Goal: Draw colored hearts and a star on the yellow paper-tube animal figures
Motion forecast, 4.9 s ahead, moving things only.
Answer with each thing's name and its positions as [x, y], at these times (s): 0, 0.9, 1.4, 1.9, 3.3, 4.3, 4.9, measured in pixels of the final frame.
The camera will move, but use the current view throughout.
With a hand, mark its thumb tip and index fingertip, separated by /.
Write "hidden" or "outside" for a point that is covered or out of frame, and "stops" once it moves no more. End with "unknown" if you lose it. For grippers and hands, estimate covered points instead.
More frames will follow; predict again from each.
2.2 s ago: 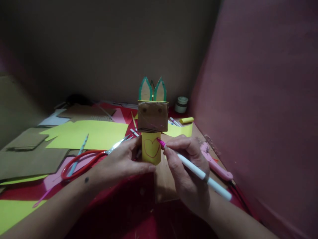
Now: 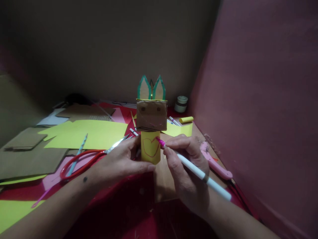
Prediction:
white marker with pink tip: [194, 169] [193, 168] [196, 168] [196, 168] [196, 168] [190, 173] [189, 173]
right hand: [166, 151]/[168, 153] [166, 151]/[166, 153] [169, 148]/[169, 151] [169, 149]/[169, 152] [169, 150]/[169, 152] [164, 155]/[161, 158] [164, 156]/[160, 156]

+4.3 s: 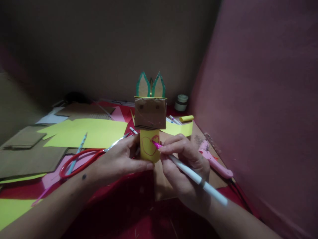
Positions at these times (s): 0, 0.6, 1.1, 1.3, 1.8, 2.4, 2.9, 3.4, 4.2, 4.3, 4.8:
white marker with pink tip: [190, 173] [189, 173] [190, 170] [193, 168] [192, 169] [193, 169] [196, 170] [195, 169] [196, 168] [197, 169] [194, 168]
right hand: [164, 154]/[161, 157] [163, 155]/[160, 155] [164, 153]/[162, 155] [166, 150]/[166, 150] [165, 152]/[164, 151] [166, 150]/[165, 149] [168, 150]/[168, 150] [168, 149]/[168, 149] [169, 150]/[169, 152] [169, 151]/[169, 152] [167, 151]/[168, 150]

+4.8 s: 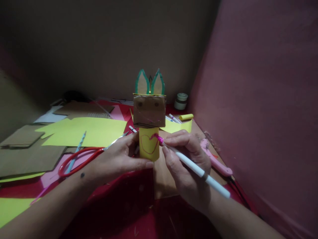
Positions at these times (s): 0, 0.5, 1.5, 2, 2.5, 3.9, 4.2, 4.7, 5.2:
yellow tube animal figure with cardboard head and green-edged ears: [149, 118] [150, 118] [145, 120] [143, 121] [144, 123] [149, 124] stops
white marker with pink tip: [193, 166] [194, 166] [186, 169] [187, 170] [189, 166] [185, 167] stops
left hand: [156, 167]/[160, 140] [156, 164]/[159, 140] [157, 160]/[156, 143] [155, 157]/[155, 137] [154, 157]/[157, 138] [156, 158]/[159, 141] stops
right hand: [166, 149]/[167, 148] [165, 148]/[166, 149] [163, 152]/[161, 151] stops

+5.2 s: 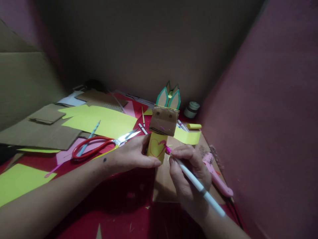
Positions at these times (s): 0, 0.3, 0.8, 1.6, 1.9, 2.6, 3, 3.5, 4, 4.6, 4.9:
right hand: [172, 159]/[172, 159] [171, 160]/[171, 158] [170, 160]/[170, 158] [171, 160]/[170, 157] [170, 161]/[170, 159] stops

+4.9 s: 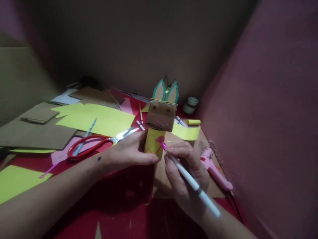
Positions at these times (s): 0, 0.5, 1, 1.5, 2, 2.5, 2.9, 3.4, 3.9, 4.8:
white marker with pink tip: [190, 179] [192, 177] [188, 182] [188, 181] [187, 182] [187, 183] [190, 180] [190, 180] [191, 180] [186, 185]
right hand: [168, 159]/[166, 156] [169, 156]/[169, 152] [166, 162]/[163, 158] [166, 161]/[164, 157] [166, 162]/[162, 160] [167, 162]/[163, 158] [168, 159]/[168, 156] [168, 159]/[168, 155] [170, 159]/[168, 155] [166, 166]/[160, 162]

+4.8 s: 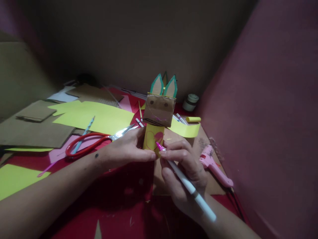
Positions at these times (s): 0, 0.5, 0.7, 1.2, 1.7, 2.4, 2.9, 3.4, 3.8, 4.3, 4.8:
white marker with pink tip: [186, 182] [190, 178] [190, 180] [192, 179] [192, 178] [193, 180] [192, 180] [192, 180] [191, 180] stops
right hand: [165, 163]/[159, 159] [170, 159]/[166, 156] [169, 161]/[164, 159] [170, 158]/[166, 159] [170, 159]/[166, 157] [169, 158]/[165, 161] [169, 160]/[164, 161] [168, 158]/[165, 160] [169, 158]/[165, 157] [168, 158]/[164, 158] [167, 160]/[163, 160]

